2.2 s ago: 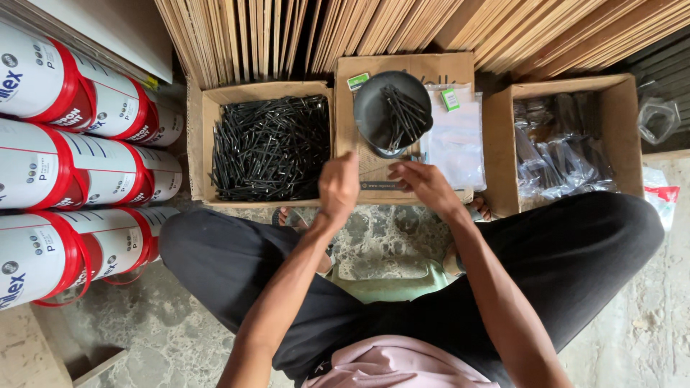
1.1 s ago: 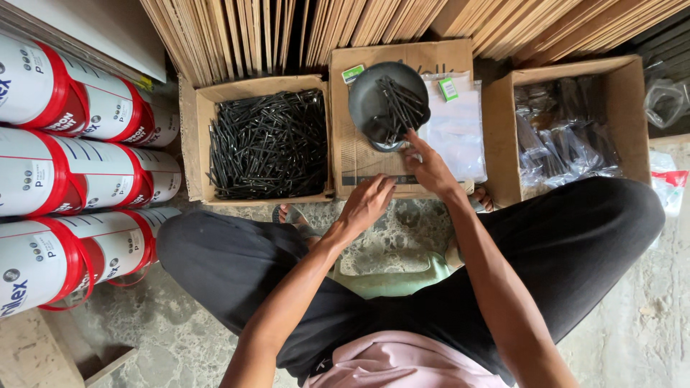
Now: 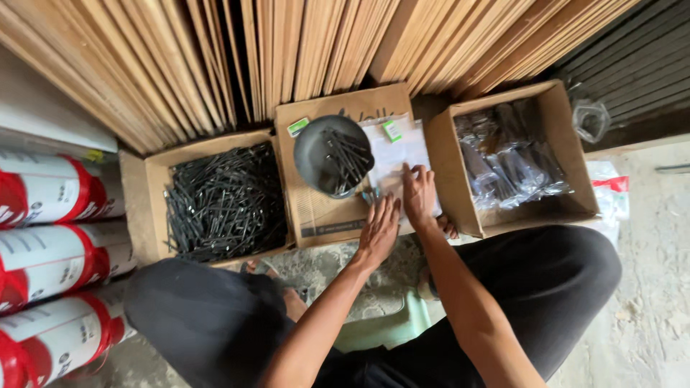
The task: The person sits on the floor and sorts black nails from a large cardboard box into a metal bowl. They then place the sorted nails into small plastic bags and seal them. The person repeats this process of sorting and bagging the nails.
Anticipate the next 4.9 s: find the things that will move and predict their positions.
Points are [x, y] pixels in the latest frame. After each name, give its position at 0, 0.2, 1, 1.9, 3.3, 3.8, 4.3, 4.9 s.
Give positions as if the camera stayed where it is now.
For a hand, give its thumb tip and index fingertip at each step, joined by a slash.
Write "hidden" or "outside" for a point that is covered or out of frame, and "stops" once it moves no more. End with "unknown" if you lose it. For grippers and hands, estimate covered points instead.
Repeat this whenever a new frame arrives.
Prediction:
small clear plastic bag: hidden hidden [400, 165] [407, 174] [345, 248] [353, 243] [351, 237] [345, 230]
left hand: [397, 226]/[398, 201] [400, 225]/[398, 199] [408, 220]/[400, 196] [411, 211]/[405, 199] [350, 253]/[346, 254] [347, 246]/[347, 249] [327, 250]/[324, 239] [328, 241]/[324, 243]
right hand: [409, 180]/[404, 165] [407, 184]/[404, 169] [395, 171]/[405, 172] [434, 147]/[432, 162] [343, 244]/[352, 221] [357, 253]/[344, 232] [378, 248]/[384, 247] [372, 239]/[378, 237]

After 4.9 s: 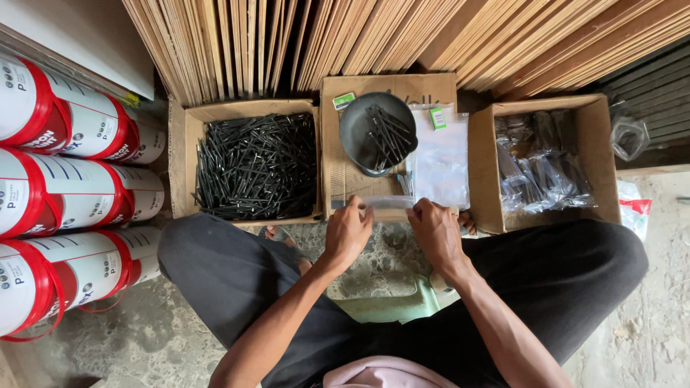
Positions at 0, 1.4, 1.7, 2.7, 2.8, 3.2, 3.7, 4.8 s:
small clear plastic bag: [388, 204] [388, 195] [379, 205] [384, 192] [381, 196] [389, 195] [380, 190] [387, 208]
left hand: [374, 210]/[367, 212] [359, 182]/[372, 178] [369, 205]/[361, 200] [374, 197]/[366, 194] [370, 198]/[364, 196] [374, 205]/[378, 183] [362, 201]/[359, 203] [368, 212]/[373, 208]
right hand: [410, 217]/[416, 216] [420, 183]/[413, 196] [399, 214]/[401, 209] [402, 196]/[401, 197] [390, 200]/[394, 207] [406, 192]/[424, 183] [405, 199]/[408, 195] [404, 203]/[400, 201]

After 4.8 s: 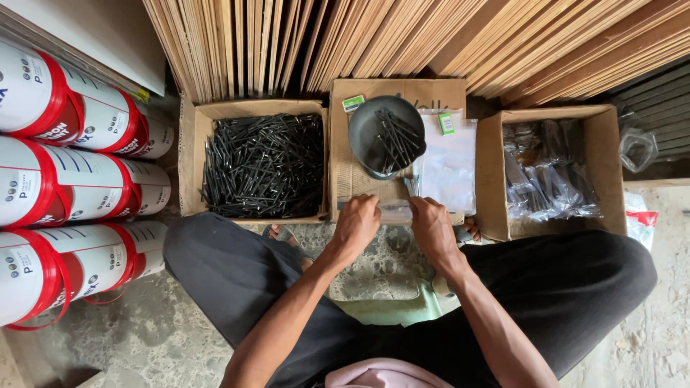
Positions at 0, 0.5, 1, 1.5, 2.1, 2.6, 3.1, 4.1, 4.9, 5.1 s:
small clear plastic bag: [394, 210] [390, 206] [392, 213] [384, 207] [376, 181] [380, 179] [383, 196] [382, 208] [383, 198] [380, 201]
black nail: hidden hidden hidden hidden [411, 142] [410, 174] [413, 188] hidden hidden hidden
left hand: [374, 214]/[379, 210] [371, 213]/[378, 214] [376, 219]/[378, 210] [372, 219]/[366, 217] [358, 200]/[360, 198] [358, 198]/[369, 198] [357, 197]/[364, 199] [371, 196]/[379, 199] [363, 200]/[381, 196] [359, 201]/[376, 193]
right hand: [411, 206]/[407, 204] [408, 214]/[399, 219] [412, 219]/[400, 209] [399, 218]/[394, 213] [420, 149]/[417, 150] [431, 173]/[430, 173] [428, 186]/[428, 188] [408, 202]/[399, 206] [403, 190]/[399, 187] [410, 173]/[409, 161]

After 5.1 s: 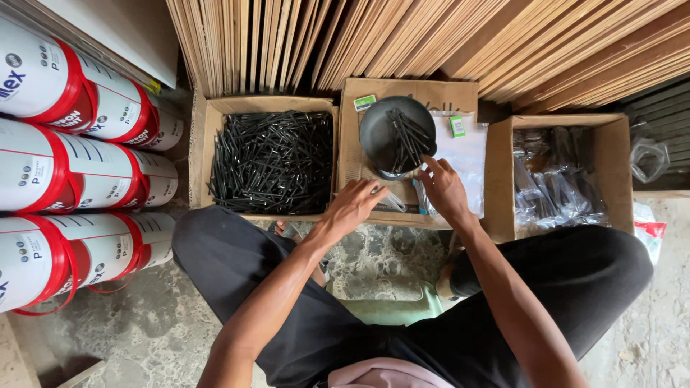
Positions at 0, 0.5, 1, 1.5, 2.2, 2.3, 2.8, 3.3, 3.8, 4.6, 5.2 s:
black nail: hidden hidden [430, 146] [420, 151] [410, 192] [410, 194] [404, 186] hidden hidden hidden hidden
left hand: [369, 199]/[387, 191] [371, 197]/[387, 194] [369, 196]/[385, 193] [369, 193]/[383, 193] [371, 192]/[391, 189] [372, 193]/[392, 190] [372, 192]/[393, 187] [373, 195]/[394, 191] [382, 195]/[384, 191] [371, 202]/[395, 197] [378, 200]/[396, 204]
right hand: [421, 173]/[420, 160] [421, 164]/[423, 166] [446, 143]/[445, 141] [417, 154]/[422, 146] [422, 197]/[419, 194] [420, 196]/[416, 194] [421, 185]/[411, 179] [412, 191]/[407, 180] [407, 196]/[403, 194] [408, 197]/[402, 192] [417, 172]/[406, 166]

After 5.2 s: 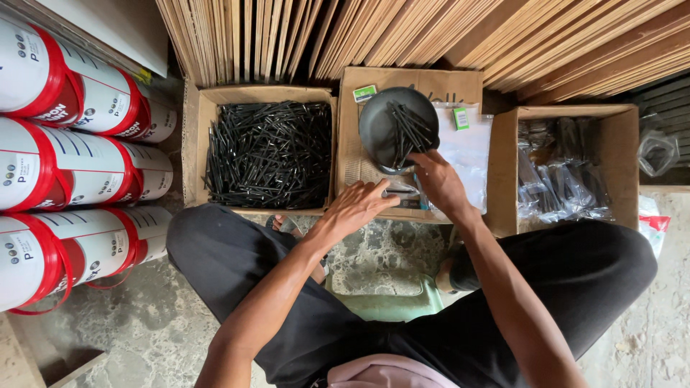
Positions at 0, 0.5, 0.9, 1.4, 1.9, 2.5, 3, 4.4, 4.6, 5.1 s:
black nail: hidden hidden [416, 142] [414, 146] [407, 191] hidden hidden hidden hidden hidden
left hand: [379, 198]/[397, 202] [372, 201]/[401, 197] [369, 200]/[401, 196] [370, 200]/[397, 199] [375, 201]/[396, 202] [372, 200]/[398, 199] [374, 198]/[385, 200] stops
right hand: [419, 168]/[407, 162] [415, 146]/[415, 138] [421, 149]/[422, 143] [415, 155]/[415, 149] [427, 195]/[419, 190] [421, 177]/[417, 172] [411, 172]/[401, 163] [407, 169]/[403, 155] [403, 168]/[400, 155] [435, 143]/[435, 137]

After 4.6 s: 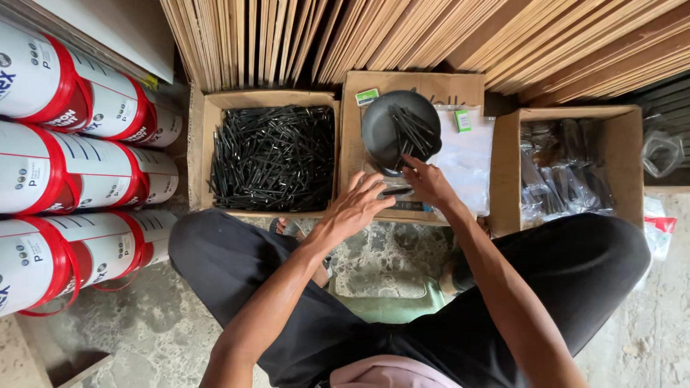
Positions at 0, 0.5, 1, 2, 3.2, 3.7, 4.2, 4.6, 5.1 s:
black nail: hidden [428, 150] [406, 186] hidden hidden hidden hidden hidden hidden
right hand: [406, 172]/[403, 159] [437, 147]/[437, 141] [423, 178]/[421, 175] [407, 173]/[397, 159] [427, 195]/[412, 196] [421, 192]/[408, 189] [403, 164]/[399, 155] [406, 163]/[402, 155] [404, 161]/[403, 146]

